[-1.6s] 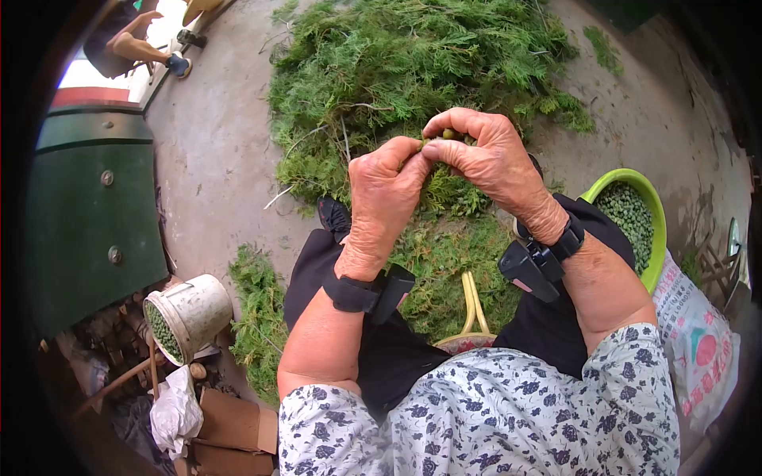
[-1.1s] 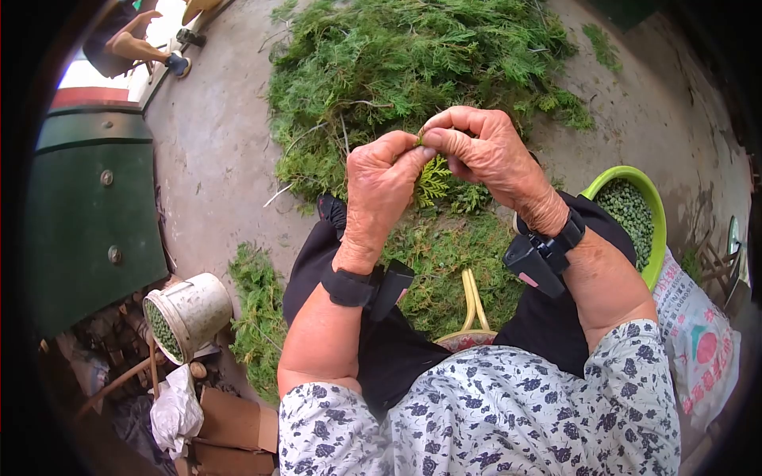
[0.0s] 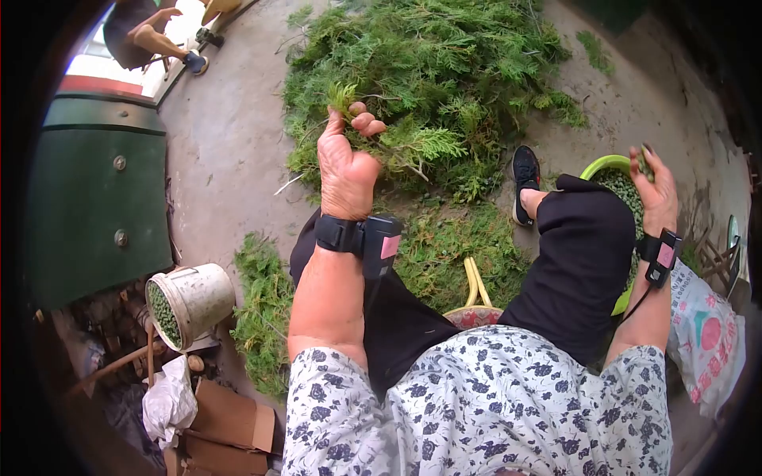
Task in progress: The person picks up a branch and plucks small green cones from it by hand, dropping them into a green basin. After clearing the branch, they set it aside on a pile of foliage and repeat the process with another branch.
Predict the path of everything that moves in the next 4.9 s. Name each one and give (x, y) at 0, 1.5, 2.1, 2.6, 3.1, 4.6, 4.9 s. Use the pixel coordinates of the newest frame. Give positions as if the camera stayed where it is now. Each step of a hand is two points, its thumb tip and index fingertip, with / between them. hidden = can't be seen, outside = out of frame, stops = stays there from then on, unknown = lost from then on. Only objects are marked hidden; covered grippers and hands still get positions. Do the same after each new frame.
small cypress sprig: (399, 140) (478, 268) (223, 349) hidden hidden hidden hidden
left hand: (332, 106)/(347, 100) (462, 256)/(474, 244) (245, 353)/(233, 344) (223, 370)/(222, 365) (266, 120)/(278, 115) (179, 151)/(207, 122) unknown
right hand: (639, 158)/(638, 146) (512, 247)/(501, 237) (504, 230)/(495, 223) (499, 223)/(493, 215) (515, 156)/(508, 154) (453, 218)/(457, 213) (463, 218)/(464, 216)

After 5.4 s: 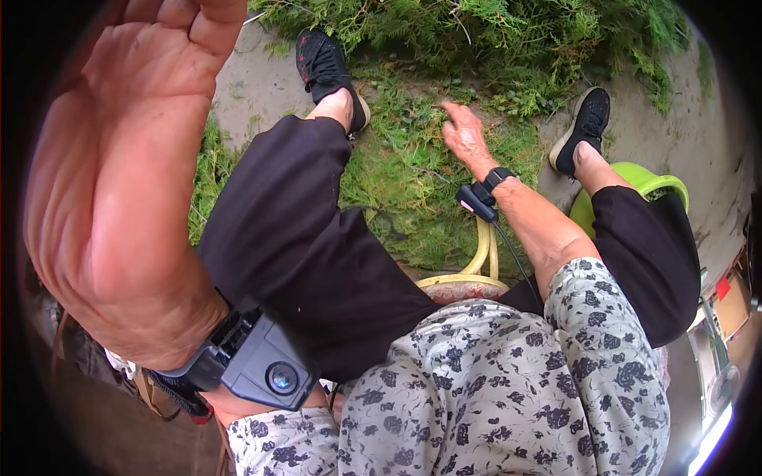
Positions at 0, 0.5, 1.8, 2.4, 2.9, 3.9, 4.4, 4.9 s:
few small green cones: hidden hidden (456, 103) (459, 115) (446, 111) (434, 109) (452, 106) (473, 102)
right hand: (450, 125)/(443, 108) (440, 165)/(425, 160) (454, 107)/(455, 99) (447, 114)/(446, 110) (440, 118)/(436, 109) (435, 112)/(431, 101) (430, 106)/(427, 101) (463, 102)/(468, 97)

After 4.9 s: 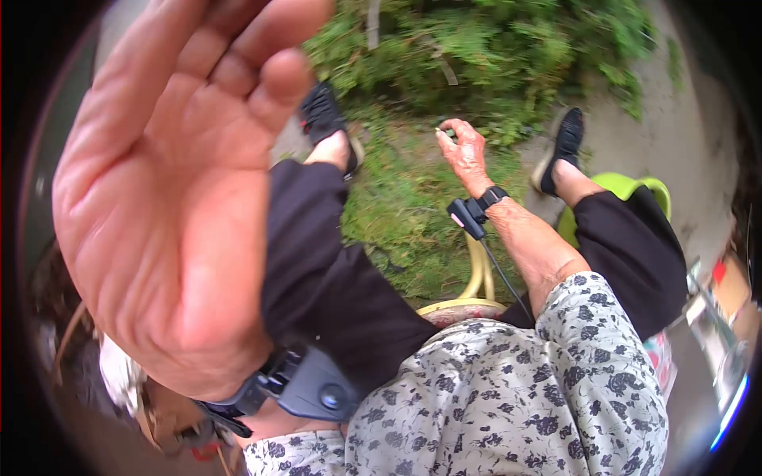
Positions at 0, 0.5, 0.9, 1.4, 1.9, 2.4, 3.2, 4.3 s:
left hand: (140, 19)/outside outside outside (155, 39)/outside (124, 59)/(182, 2) (126, 59)/outside (132, 46)/outside (139, 30)/outside
right hand: (440, 135)/(444, 129) (663, 165)/(660, 161) (674, 209)/(678, 197) (486, 132)/(480, 129) (436, 158)/(426, 149) (451, 128)/(454, 121) (445, 134)/(446, 123) (427, 135)/(430, 129)

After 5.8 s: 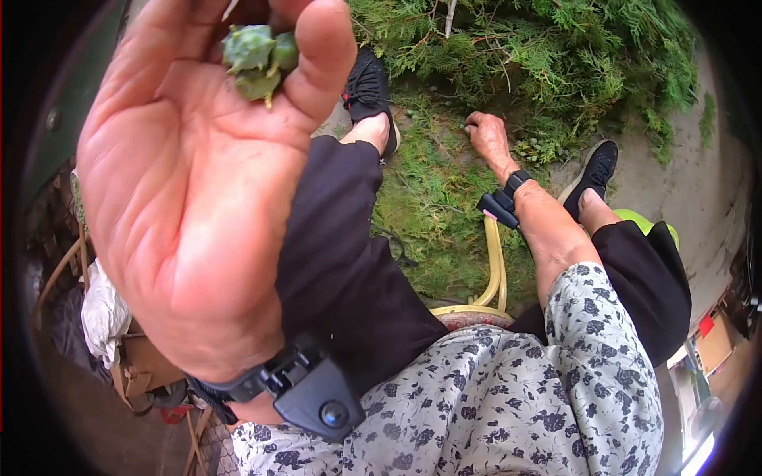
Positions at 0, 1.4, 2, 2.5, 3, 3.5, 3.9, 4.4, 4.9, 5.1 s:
handful of green cones: (258, 59) (196, 77) (184, 82) (195, 58) (313, 59) (608, 263) (533, 123) (551, 88) (547, 82) (541, 77)
left hand: (159, 3)/outside (109, 39)/outside (106, 46)/outside (131, 13)/(131, 14) outside (666, 303)/(661, 239) (521, 230)/(518, 187) (535, 198)/(530, 154) (533, 190)/(527, 142) (528, 188)/(521, 136)
right hand: (466, 128)/(468, 121) (435, 80)/(440, 84) (433, 104)/(429, 103) (418, 122)/(412, 115) (510, 28)/(504, 1) unknown

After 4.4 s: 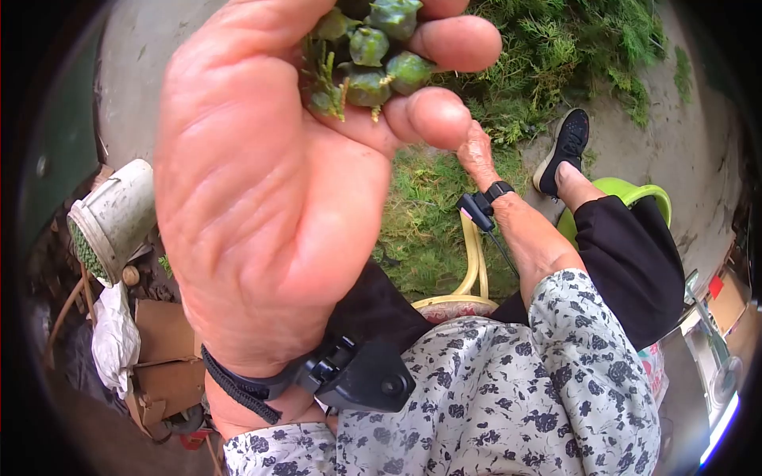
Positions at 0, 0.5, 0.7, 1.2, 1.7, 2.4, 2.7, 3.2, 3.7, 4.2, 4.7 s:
cypress sprig with brown stem: (514, 121) (514, 121) (514, 121) (514, 121) (514, 121) (514, 121) (514, 121) (514, 121) (486, 113) (499, 91) (607, 132)
handful of green cones: (367, 54) (362, 50) (349, 49) (350, 56) (341, 56) (354, 74) (447, 73) (446, 77) (458, 53) (387, 86) (453, 112)
left hand: (387, 153)/(371, 116) (381, 146)/(361, 107) (371, 145)/(345, 103) (373, 147)/(343, 101) (370, 153)/(336, 99) (411, 137)/(393, 67) (551, 110)/(527, 60) outside/(498, 22) outside outside/(420, 30) (450, 50)/(474, 74)
right hand: (465, 136)/(456, 121) (449, 125)/(448, 117) (453, 115)/(453, 109) (477, 109)/(480, 103) (457, 138)/(457, 131) (473, 67)/(479, 59) (449, 126)/(458, 43) (529, 121)/(527, 120) (487, 96)/(489, 98) (498, 94)/(497, 85) (577, 124)/(573, 114)

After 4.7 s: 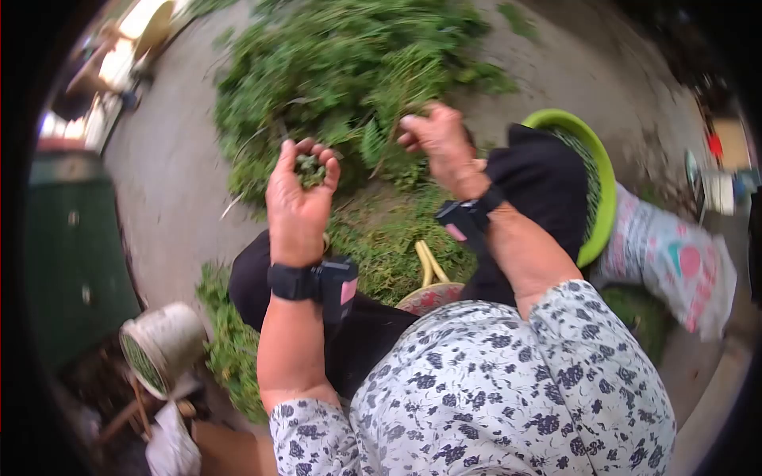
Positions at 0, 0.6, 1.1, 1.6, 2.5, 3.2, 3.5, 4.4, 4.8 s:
cypress sprig with brown stem: (399, 107) (400, 113) (402, 73) (198, 352) hidden hidden hidden hidden hidden
left hand: (286, 142)/(307, 144) (604, 60)/(592, 83) (381, 41)/(374, 35) (199, 347)/(200, 344) (141, 315)/(143, 298) (172, 298)/(173, 282) (161, 319)/(161, 301) (155, 159)/(163, 151) (128, 175)/(134, 169)
right hand: (406, 120)/(404, 117) (406, 137)/(400, 136) (406, 75)/(395, 69) (344, 173)/(335, 163) (415, 134)/(410, 129) (411, 136)/(403, 131) (406, 139)/(399, 134) (404, 134)/(399, 130) (303, 96)/(306, 90)

